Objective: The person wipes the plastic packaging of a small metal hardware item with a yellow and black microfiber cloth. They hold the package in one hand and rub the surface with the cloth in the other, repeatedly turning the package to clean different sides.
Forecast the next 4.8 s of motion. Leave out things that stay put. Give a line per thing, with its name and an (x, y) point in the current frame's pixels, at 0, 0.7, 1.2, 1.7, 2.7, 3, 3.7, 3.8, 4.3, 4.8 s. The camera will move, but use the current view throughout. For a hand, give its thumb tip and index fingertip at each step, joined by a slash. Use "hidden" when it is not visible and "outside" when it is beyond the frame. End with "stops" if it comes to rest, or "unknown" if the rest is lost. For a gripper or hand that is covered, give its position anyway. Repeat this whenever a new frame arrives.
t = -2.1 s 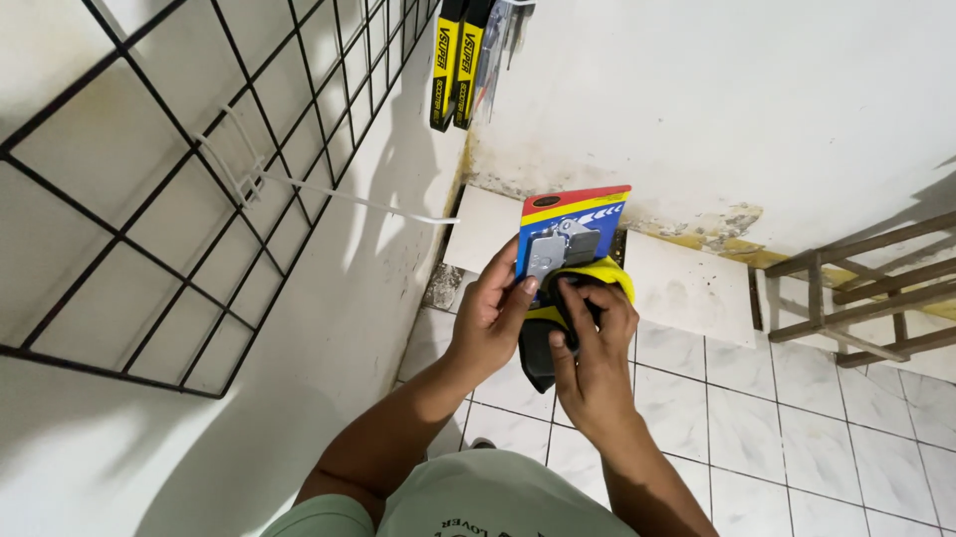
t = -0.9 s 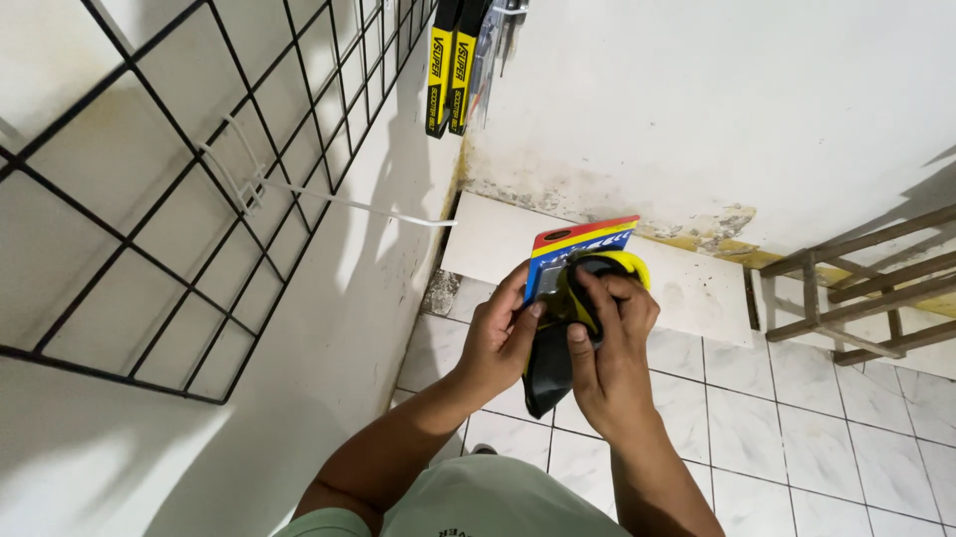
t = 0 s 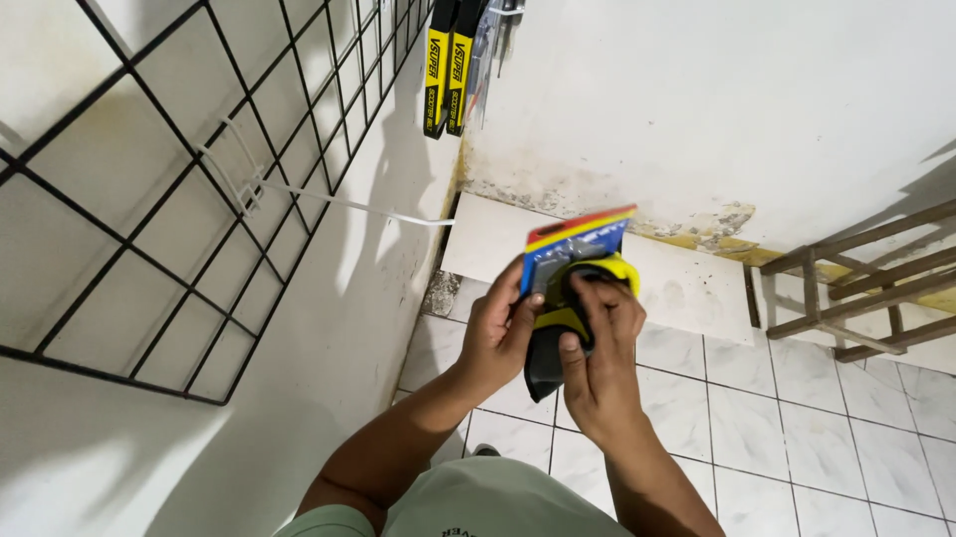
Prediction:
blue brake pad blister package: (568, 252) (567, 244) (565, 235) (556, 238) (546, 232) (548, 232) (546, 224) (548, 223) (543, 228) (562, 258)
left hand: (537, 303)/(537, 256) (538, 299)/(536, 246) (536, 287)/(530, 231) (526, 281)/(509, 220) (518, 273)/(487, 209) (519, 272)/(491, 207) (525, 268)/(486, 206) (529, 269)/(488, 207) (523, 275)/(485, 214) (529, 292)/(506, 230)
right hand: (565, 334)/(575, 277) (565, 326)/(573, 268) (561, 328)/(566, 276) (558, 322)/(557, 282) (553, 333)/(558, 288) (557, 329)/(560, 286) (537, 333)/(539, 294) (542, 330)/(545, 289) (563, 322)/(566, 279) (581, 313)/(600, 261)

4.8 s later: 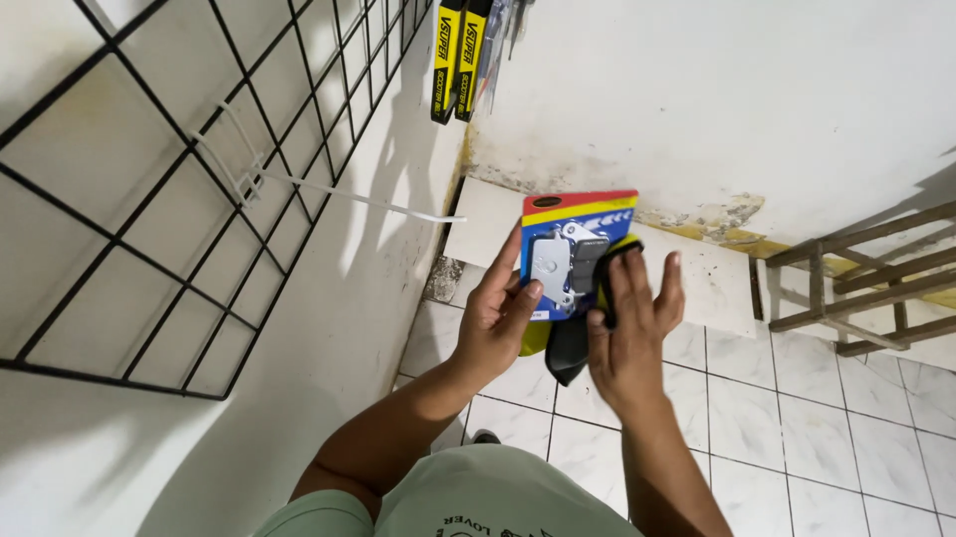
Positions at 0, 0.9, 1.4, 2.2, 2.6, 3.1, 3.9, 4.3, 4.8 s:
blue brake pad blister package: (571, 254) (571, 287) (563, 240) (558, 250) (557, 243) (558, 250) (561, 249) (567, 254) (570, 257)
yellow and black microfiber cloth: (583, 318) (613, 335) (585, 319) (604, 347) (587, 295) (576, 320) (576, 320) (579, 322) (582, 326)
left hand: (536, 289)/(514, 224) (541, 288)/(544, 224) (518, 252)/(527, 227) (504, 260)/(518, 240) (502, 261)/(517, 245) (508, 268)/(518, 243) (503, 262)/(513, 236) (511, 265)/(521, 238) (510, 270)/(522, 244)
right hand: (588, 311)/(609, 257) (627, 275)/(644, 236) (643, 281)/(641, 262) (723, 301)/(714, 259) (555, 331)/(598, 272) (543, 330)/(602, 274) (551, 340)/(584, 281) (558, 347)/(587, 295) (576, 339)/(592, 296)

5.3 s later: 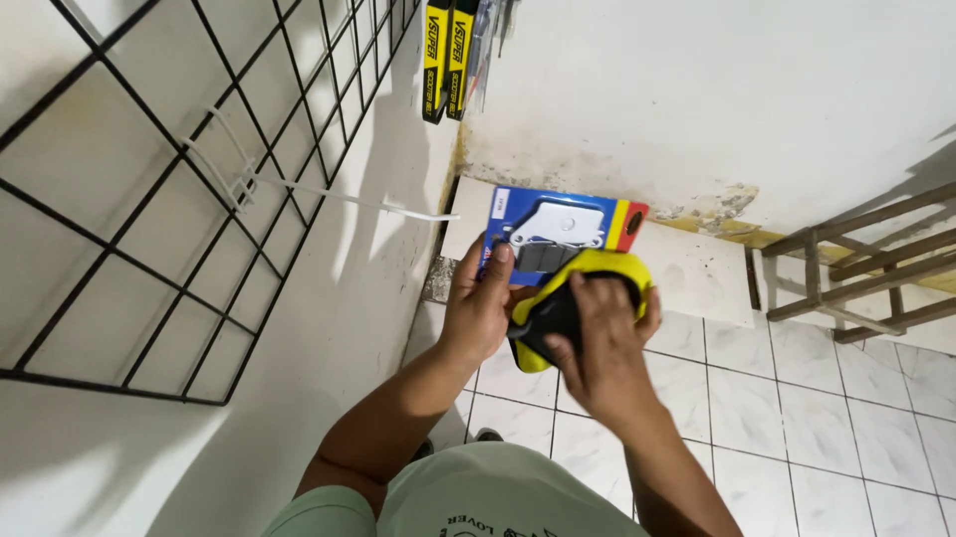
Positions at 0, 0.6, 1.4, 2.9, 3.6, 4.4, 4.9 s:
blue brake pad blister package: (560, 237) (556, 233) (543, 256) (551, 276) (567, 262) (581, 207) (591, 239)
yellow and black microfiber cloth: (572, 307) (575, 303) (562, 324) (566, 354) (558, 350) (607, 303) (554, 343)
left hand: (501, 250)/(511, 221) (499, 255)/(516, 236) (481, 273)/(502, 263) (508, 284)/(523, 250) (551, 270)/(576, 270) (527, 200)/(587, 194) (527, 242)/(617, 226)
right hand: (547, 332)/(574, 273) (534, 341)/(579, 273) (517, 362)/(566, 292) (612, 281)/(615, 266) (592, 295)/(594, 289) (579, 349)/(641, 285) (544, 369)/(589, 296)

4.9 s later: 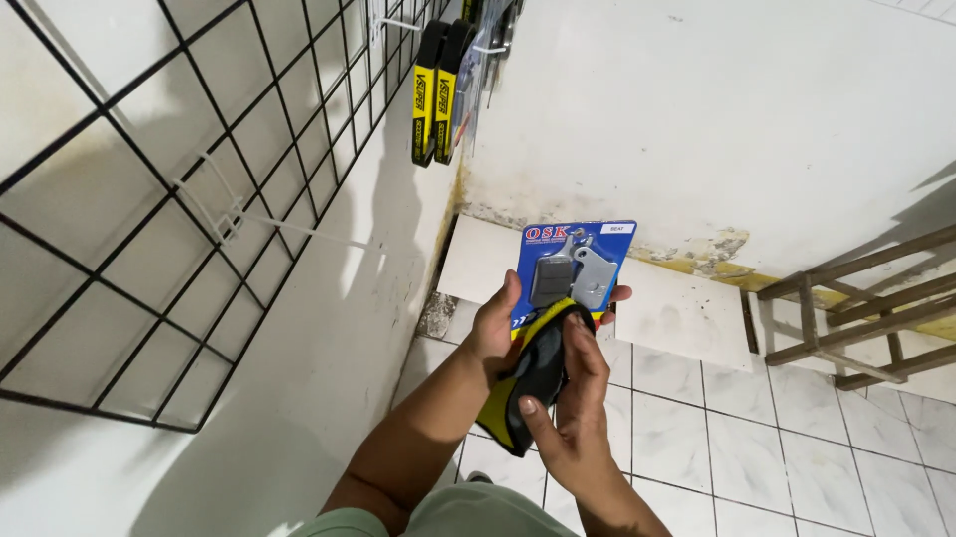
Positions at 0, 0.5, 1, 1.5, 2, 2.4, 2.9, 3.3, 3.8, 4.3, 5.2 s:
blue brake pad blister package: (572, 273) (575, 279) (566, 277) (557, 259) (549, 267) (554, 272) (552, 270) (554, 267) (559, 265) (534, 264) (566, 268)
yellow and black microfiber cloth: (538, 373) (540, 377) (537, 383) (525, 375) (525, 362) (530, 363) (527, 370) (528, 366) (529, 361) (520, 348) (536, 360)
left hand: (512, 274)/(596, 262) (513, 282)/(558, 279) (500, 280)/(585, 269) (499, 274)/(545, 273) (489, 271)/(551, 264) (496, 278)/(552, 284) (491, 278)/(537, 268) (490, 269)/(561, 253) (505, 270)/(555, 265) (478, 275)/(546, 257) (506, 273)/(561, 274)
right hand: (528, 398)/(572, 328) (531, 406)/(570, 361) (540, 396)/(569, 358) (537, 379)/(563, 345) (531, 387)/(558, 356) (536, 389)/(563, 359) (535, 389)/(559, 359) (540, 380)/(557, 359) (543, 370)/(566, 348) (520, 376)/(543, 354) (528, 360)/(562, 323)

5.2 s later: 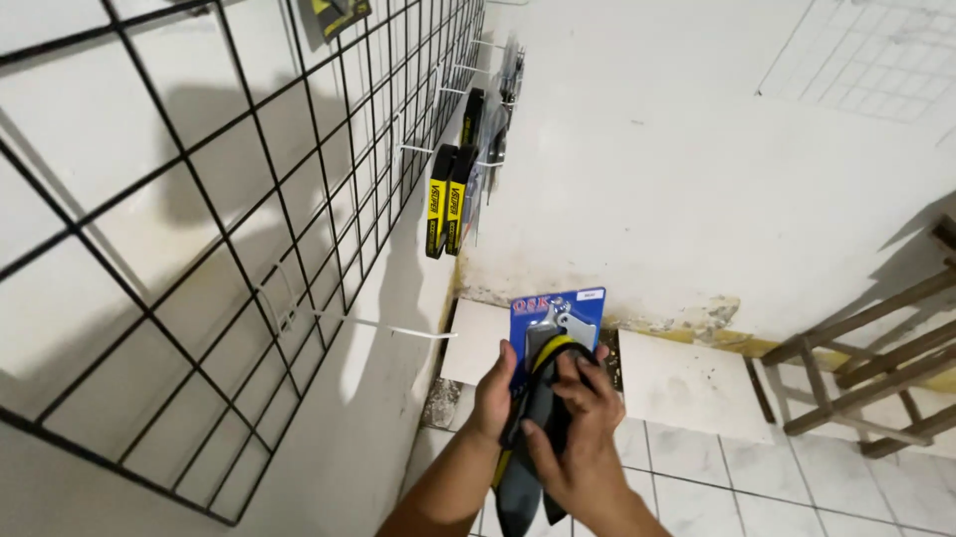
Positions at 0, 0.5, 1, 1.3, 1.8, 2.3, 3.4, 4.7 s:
blue brake pad blister package: (556, 331) (538, 325) (549, 340) (545, 339) (546, 345) (536, 344) (550, 376) (554, 354)
yellow and black microfiber cloth: (538, 425) (534, 423) (544, 437) (540, 439) (551, 436) (548, 424) (580, 433) (576, 420)
left hand: (500, 342)/(552, 338) (485, 331)/(561, 310) (501, 364)/(551, 355) (493, 362)/(540, 352) (497, 364)/(546, 348) (485, 356)/(534, 341) (501, 374)/(557, 354) (507, 350)/(558, 335)
right hand: (531, 425)/(558, 385) (509, 443)/(541, 379) (524, 434)/(555, 370) (519, 446)/(549, 384) (535, 441)/(573, 373) (537, 435)/(558, 379) (583, 408)/(569, 382) (588, 409)/(575, 378)

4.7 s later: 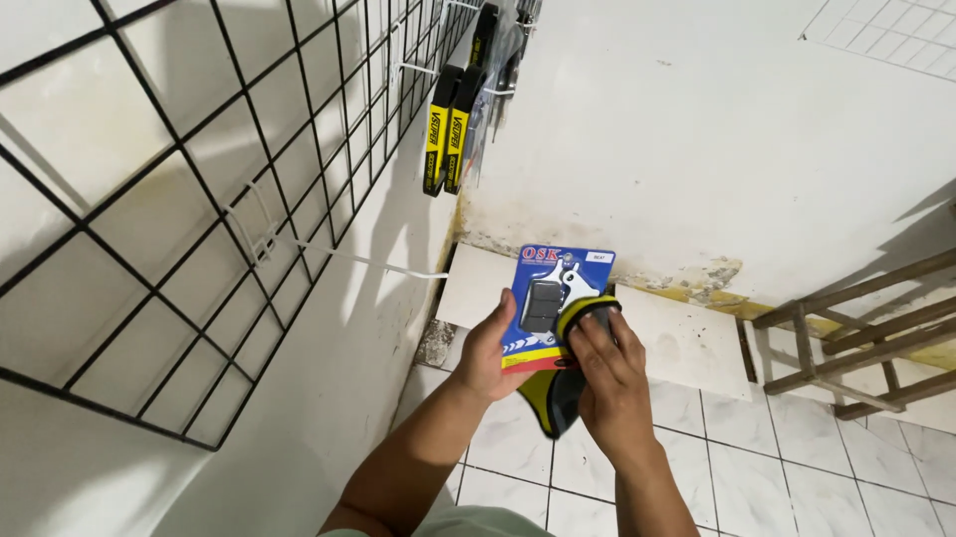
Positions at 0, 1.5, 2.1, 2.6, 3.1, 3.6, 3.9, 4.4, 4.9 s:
blue brake pad blister package: (554, 304) (553, 340) (594, 220) (595, 193) (644, 186) (587, 190) (631, 205) (634, 201) (562, 184)
yellow and black microfiber cloth: (568, 371) (574, 395) (581, 353) (536, 279) (556, 265) (530, 290) (549, 297) (550, 293) (550, 282)
left hand: (506, 295)/(560, 286) (505, 325)/(563, 319) (547, 199)/(608, 205) (526, 187)/(594, 213) (495, 177)/(585, 189) (489, 185)/(585, 189) (491, 195)/(578, 196) (499, 206)/(572, 206) (511, 208)/(577, 207)
right hand: (581, 363)/(571, 331) (599, 407)/(579, 357) (598, 351)/(610, 299) (512, 289)/(536, 214) (538, 225)/(562, 164) (512, 274)/(515, 219) (531, 249)/(539, 194) (537, 245)/(546, 192) (556, 240)/(605, 187)

